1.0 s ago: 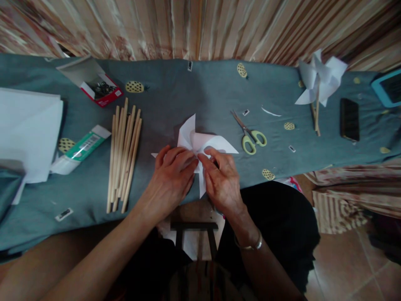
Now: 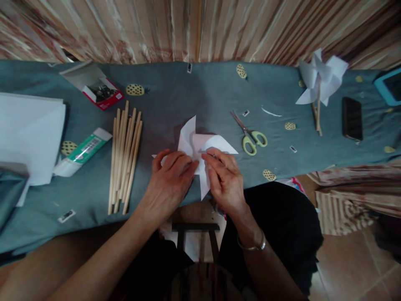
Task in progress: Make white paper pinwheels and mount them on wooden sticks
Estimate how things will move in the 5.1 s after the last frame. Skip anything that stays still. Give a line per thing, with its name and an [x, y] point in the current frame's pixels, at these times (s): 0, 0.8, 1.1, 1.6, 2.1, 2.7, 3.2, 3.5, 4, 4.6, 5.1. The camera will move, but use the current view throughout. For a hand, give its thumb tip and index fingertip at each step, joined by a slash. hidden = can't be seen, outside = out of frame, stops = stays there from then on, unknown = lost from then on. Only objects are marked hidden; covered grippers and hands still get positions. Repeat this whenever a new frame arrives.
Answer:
right hand: [212, 167]/[200, 156] [211, 168]/[199, 158] [209, 168]/[198, 159] [208, 168]/[200, 159] [208, 168]/[199, 157] [207, 169]/[199, 159] [211, 137]/[211, 124] [206, 140]/[197, 138] [207, 151]/[196, 146] stops

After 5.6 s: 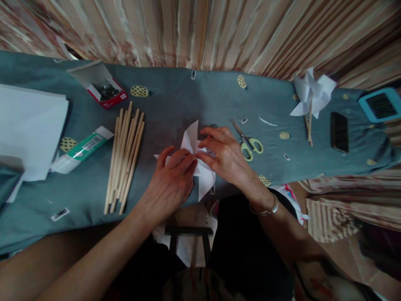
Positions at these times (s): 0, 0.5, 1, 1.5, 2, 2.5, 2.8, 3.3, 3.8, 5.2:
white paper pinwheel without a stick: [195, 156] [194, 155] [194, 156] [194, 159] [194, 159] [195, 157] [195, 156] [193, 158] [183, 150] [183, 149]
left hand: [191, 174]/[199, 166] [192, 174]/[198, 165] [190, 177]/[197, 160] [164, 176]/[156, 154] [189, 183]/[177, 160] [192, 169]/[186, 158] [195, 167]/[190, 157] [191, 164]/[187, 161] [201, 166]/[180, 136] [186, 153]/[163, 121]
right hand: [197, 152]/[196, 148] [198, 153]/[197, 148] [197, 154]/[195, 148] [200, 152]/[189, 126] [199, 151]/[189, 123] [197, 150]/[189, 126] [197, 150]/[191, 122] [200, 152]/[195, 119] [193, 144]/[197, 107] [191, 153]/[212, 108]

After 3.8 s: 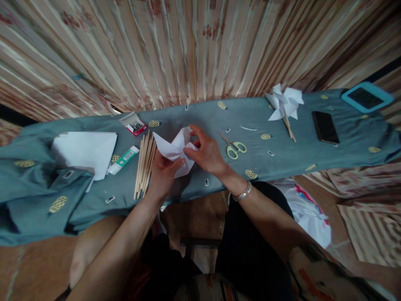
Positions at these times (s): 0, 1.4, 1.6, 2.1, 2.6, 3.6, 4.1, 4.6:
white paper pinwheel without a stick: [179, 152] [178, 151] [180, 151] [183, 152] [184, 153] [186, 154] [185, 153] [171, 143]
left hand: [187, 158]/[176, 144] [179, 151]/[166, 137] [179, 152]/[169, 138] [183, 154]/[173, 139] [185, 155]/[180, 147] [187, 156]/[184, 151] [187, 156]/[183, 151] [172, 145]/[168, 143]
right hand: [187, 149]/[186, 127] [182, 152]/[193, 126] [186, 151]/[199, 124] [184, 154]/[190, 138] [185, 152]/[191, 141] [185, 153]/[190, 143] [185, 153]/[190, 141] [205, 131]/[207, 125]

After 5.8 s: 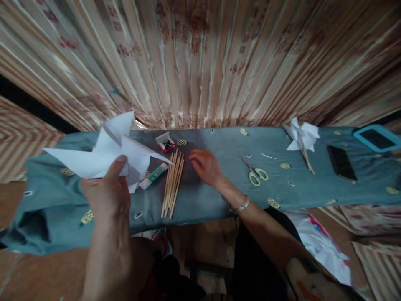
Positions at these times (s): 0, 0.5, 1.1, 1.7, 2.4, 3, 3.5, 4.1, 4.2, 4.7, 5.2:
white paper pinwheel without a stick: [122, 153] [114, 156] [122, 157] [127, 156] [133, 156] [138, 156] [139, 156] [166, 157] [175, 159] [203, 163] [213, 168]
small metal thumbtack: hidden hidden hidden hidden hidden hidden hidden [211, 164] [212, 165] [214, 168] [217, 171]
left hand: [131, 157]/[114, 153] [124, 159]/[111, 153] [129, 159]/[116, 153] [134, 160]/[122, 155] [140, 159]/[129, 156] [144, 158]/[133, 151] [145, 158]/[132, 151] [169, 159]/[163, 159] [180, 160]/[174, 160] [205, 163]/[200, 161] [219, 169]/[214, 164]
right hand: [193, 161]/[187, 161] [168, 143]/[166, 145] [166, 142]/[166, 143] [165, 142]/[166, 143] [163, 143]/[164, 144] [164, 143]/[166, 144] [168, 143]/[169, 148] [211, 163]/[212, 165] [219, 169]/[219, 172] [226, 173]/[222, 176] [219, 174]/[218, 177]

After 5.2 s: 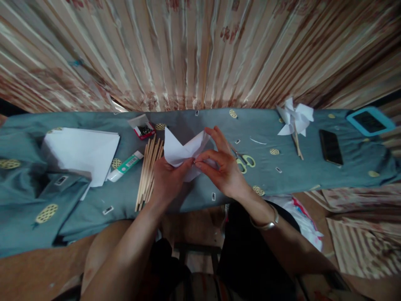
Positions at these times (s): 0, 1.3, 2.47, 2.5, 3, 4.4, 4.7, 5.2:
left hand: [196, 158]/[192, 152] [197, 163]/[194, 161] [198, 163]/[193, 154] [198, 163]/[193, 154] [198, 163]/[193, 156] [199, 163]/[192, 157] [200, 163]/[193, 159] [198, 164]/[192, 160]
right hand: [196, 164]/[195, 168] [199, 165]/[200, 167] [196, 162]/[212, 132] [196, 162]/[213, 132] [197, 162]/[209, 134] [197, 163]/[206, 140] stops

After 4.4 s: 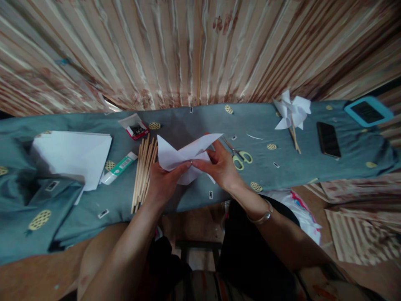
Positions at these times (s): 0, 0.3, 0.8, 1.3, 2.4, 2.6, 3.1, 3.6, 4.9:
right hand: [190, 162]/[200, 138] [190, 162]/[199, 138] [189, 163]/[200, 138] [190, 163]/[199, 143] [192, 163]/[197, 150] [191, 163]/[197, 150] [191, 162]/[197, 152] [191, 160]/[196, 148] [190, 164]/[195, 152]

